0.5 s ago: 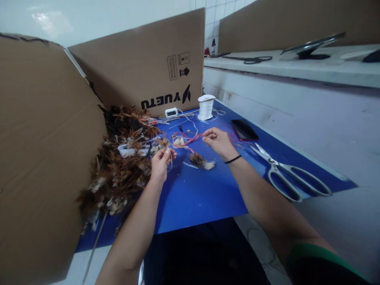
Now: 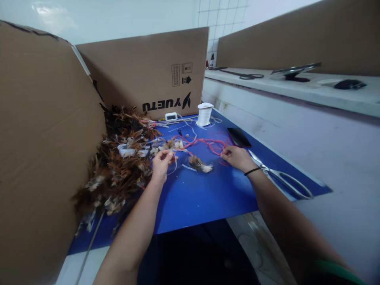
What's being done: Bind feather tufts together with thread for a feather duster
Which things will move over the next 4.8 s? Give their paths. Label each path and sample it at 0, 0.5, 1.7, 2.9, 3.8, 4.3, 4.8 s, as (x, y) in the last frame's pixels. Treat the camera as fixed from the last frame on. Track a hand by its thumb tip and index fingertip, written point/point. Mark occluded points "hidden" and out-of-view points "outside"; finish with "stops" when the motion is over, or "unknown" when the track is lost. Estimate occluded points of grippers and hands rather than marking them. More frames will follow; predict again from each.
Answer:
large silver scissors: (275, 176) (275, 176) hidden (197, 179) (199, 180) (199, 178) (224, 179)
feather tuft with white thread: (168, 148) (166, 146) (160, 148) (172, 146) (174, 147) (176, 148) (170, 146)
thin pink thread strand: (221, 154) (235, 145) (245, 150) stops
right hand: (222, 155)/(223, 156) (238, 152)/(236, 153) unknown

